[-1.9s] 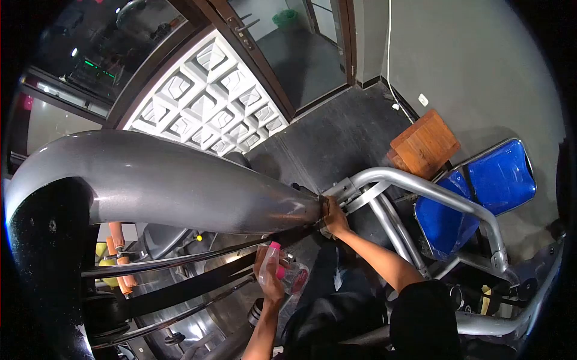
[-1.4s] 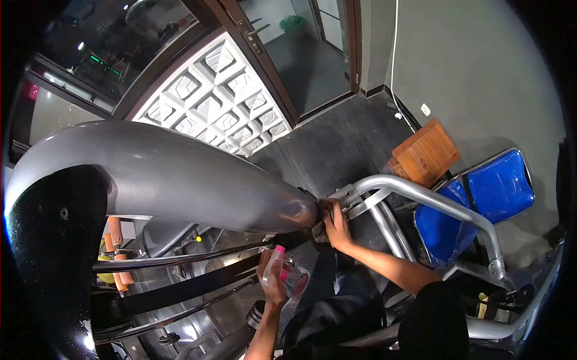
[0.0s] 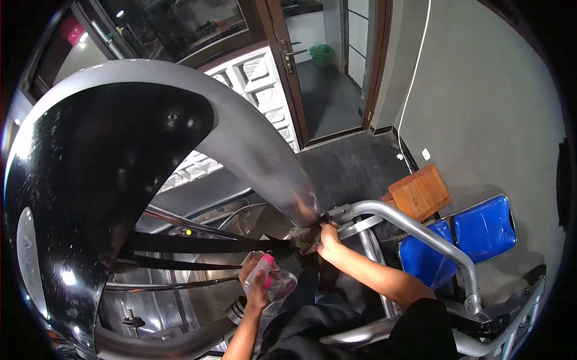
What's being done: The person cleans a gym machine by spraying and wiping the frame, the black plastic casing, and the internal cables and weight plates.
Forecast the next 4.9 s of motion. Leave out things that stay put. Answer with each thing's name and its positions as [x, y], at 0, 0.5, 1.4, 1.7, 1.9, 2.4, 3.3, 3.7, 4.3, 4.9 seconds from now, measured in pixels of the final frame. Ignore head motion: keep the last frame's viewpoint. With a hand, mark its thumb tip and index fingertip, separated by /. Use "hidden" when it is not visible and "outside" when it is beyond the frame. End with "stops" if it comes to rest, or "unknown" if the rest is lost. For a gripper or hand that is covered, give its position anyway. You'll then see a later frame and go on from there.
clear spray bottle with pink nozzle: [270, 279] [227, 301] [175, 289] [176, 293] [186, 305] [197, 303] [208, 286] [224, 274] [242, 267] [262, 259]
olive cleaning cloth: [307, 238] [296, 238] [219, 251] [216, 248] [173, 258] [195, 255] [274, 254] [225, 249] [287, 252] [302, 251]
black machine belt: [203, 244] [203, 244] [203, 244] [203, 244] [194, 244] [168, 242] [234, 231] [197, 241] [217, 248] [213, 263]
left hand: [260, 271]/[271, 262] [202, 295]/[225, 277] [178, 273]/[171, 277] [182, 282]/[175, 281] [181, 287]/[184, 285] [192, 292]/[195, 288] [210, 271]/[207, 268] [228, 259]/[223, 257] [258, 253]/[247, 249] [269, 251]/[267, 244]
right hand: [322, 220]/[318, 216] [302, 208]/[295, 190] [196, 252]/[207, 232] [200, 236]/[204, 215] [149, 242]/[148, 227] [183, 248]/[175, 235] [271, 253]/[264, 242] [222, 249]/[214, 237] [283, 247]/[280, 236] [298, 250]/[298, 240]

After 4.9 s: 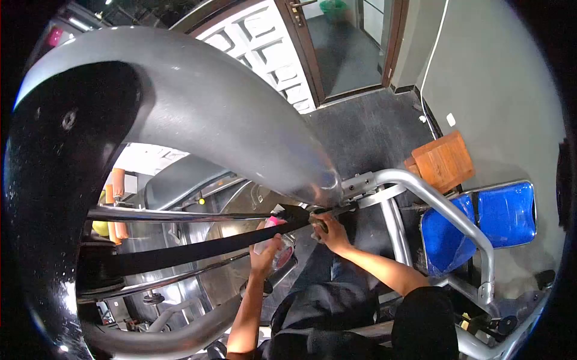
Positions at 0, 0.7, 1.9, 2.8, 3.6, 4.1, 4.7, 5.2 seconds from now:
clear spray bottle with pink nozzle: [273, 242] [288, 240] [297, 245] [295, 237] [296, 229] [265, 259] [232, 276] [201, 289]
olive cleaning cloth: [318, 227] [330, 227] [338, 230] [338, 231] [332, 236] [324, 240] [306, 251] [240, 260]
black machine belt: [221, 247] [234, 251] [251, 240] [235, 245] [214, 250] [192, 252] stops
left hand: [281, 233]/[279, 224] [298, 231]/[294, 225] [296, 230]/[294, 225] [304, 224]/[302, 220] [316, 223]/[310, 216] [272, 241]/[272, 238] [228, 261]/[231, 253] [204, 277]/[203, 269]
right hand: [315, 226]/[315, 214] [327, 222]/[326, 213] [347, 213]/[340, 215] [345, 217]/[338, 218] [329, 216]/[322, 220] [326, 222]/[315, 226] [301, 229]/[286, 230] [232, 251]/[222, 250]

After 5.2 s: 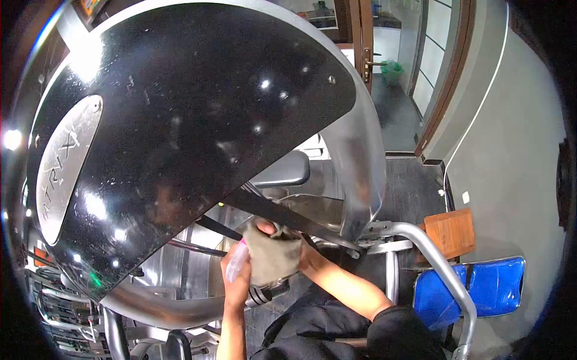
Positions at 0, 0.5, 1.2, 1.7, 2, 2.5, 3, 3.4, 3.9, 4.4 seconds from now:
clear spray bottle with pink nozzle: [238, 261] [225, 277] [207, 296] [191, 263] [186, 275] [176, 288] [182, 294] stops
olive cleaning cloth: [271, 253] [294, 255] [261, 225] [267, 270] [210, 245] [216, 230] [174, 234] [179, 235] [196, 236] [215, 234]
left hand: [248, 251]/[247, 244] [228, 266]/[231, 264] [205, 285]/[211, 282] [192, 245]/[198, 246] [191, 263]/[194, 259] [176, 277]/[186, 275] [184, 286]/[192, 280] [181, 289]/[189, 282] [177, 286]/[188, 282] [183, 289]/[191, 285]
right hand: [269, 242]/[257, 239] [281, 226]/[282, 228] [264, 181]/[247, 189] [257, 250]/[262, 231] [202, 233]/[186, 223] [214, 220]/[194, 213] [164, 227]/[167, 218] [192, 235]/[174, 219] [189, 227]/[174, 214] [225, 226]/[187, 219]

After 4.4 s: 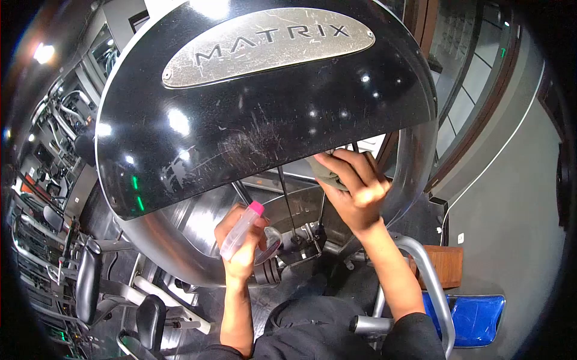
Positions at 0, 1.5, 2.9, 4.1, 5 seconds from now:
clear spray bottle with pink nozzle: [250, 234] [279, 221] [299, 205] [284, 216] [280, 218]
olive cleaning cloth: [326, 172] [341, 215] [329, 209] [323, 194] [320, 180]
left hand: [258, 225]/[262, 225] [294, 207]/[297, 209] [308, 183]/[310, 189] [294, 198]/[290, 204] [285, 202]/[285, 208]
right hand: [326, 172]/[318, 148] [340, 198]/[347, 188] [329, 201]/[337, 193] [333, 177]/[330, 176] [316, 181]/[319, 169]

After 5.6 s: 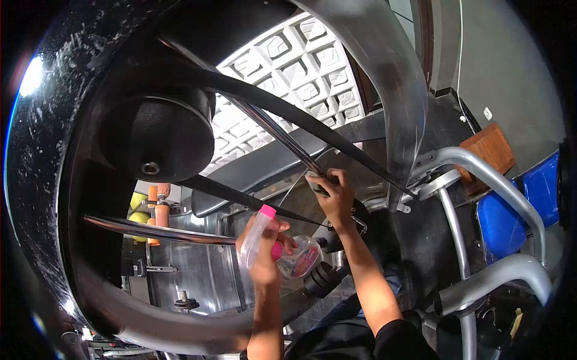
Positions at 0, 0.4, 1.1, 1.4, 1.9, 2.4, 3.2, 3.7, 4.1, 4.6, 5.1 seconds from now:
clear spray bottle with pink nozzle: [275, 246] [279, 244] [287, 240] [288, 238] [296, 250] [303, 250] [316, 248] [322, 247] [323, 248] stops
olive cleaning cloth: [320, 184] [287, 147] [315, 154] [316, 178] [304, 158] [340, 193] [341, 192] [324, 181] [345, 200] [339, 194] [344, 198]
left hand: [267, 221]/[278, 224] [273, 221]/[283, 223] [281, 214]/[291, 219] [281, 208]/[291, 216] [293, 224]/[299, 230] [304, 228]/[308, 233] [314, 233]/[319, 234] [316, 233]/[323, 235] [315, 238]/[322, 238] [323, 241]/[330, 238] [319, 239]/[327, 236]
right hand: [316, 185]/[309, 174] [284, 135]/[285, 117] [299, 139]/[296, 125] [318, 171]/[323, 158] [304, 154]/[307, 144] [340, 185]/[341, 175] [338, 173]/[339, 181] [318, 184]/[325, 170] [345, 198]/[347, 188] [342, 182]/[337, 177] [344, 188]/[344, 182]

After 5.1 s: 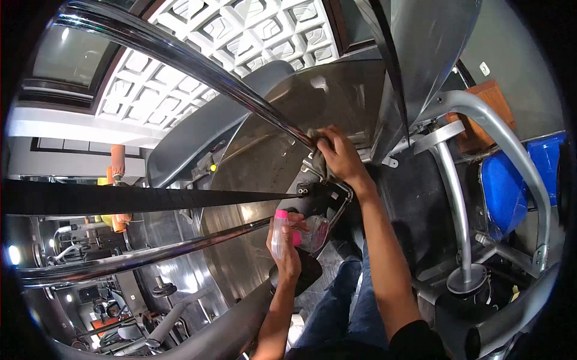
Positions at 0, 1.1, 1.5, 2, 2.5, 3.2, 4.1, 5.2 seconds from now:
clear spray bottle with pink nozzle: [296, 233] [295, 237] [271, 247] [117, 334] [86, 315] [77, 330] [105, 329] [184, 284]
olive cleaning cloth: [318, 153] [333, 165] [312, 172] [107, 224] [124, 216] [32, 232] [51, 232] [269, 215]
left hand: [281, 223]/[295, 214] [284, 223]/[295, 214] [252, 235]/[268, 222] [63, 303]/[107, 275] [50, 266]/[77, 276] unknown
right hand: [317, 138]/[316, 130] [331, 155]/[344, 140] [295, 162]/[296, 133] [83, 219]/[69, 167] [111, 217]/[89, 175] unknown

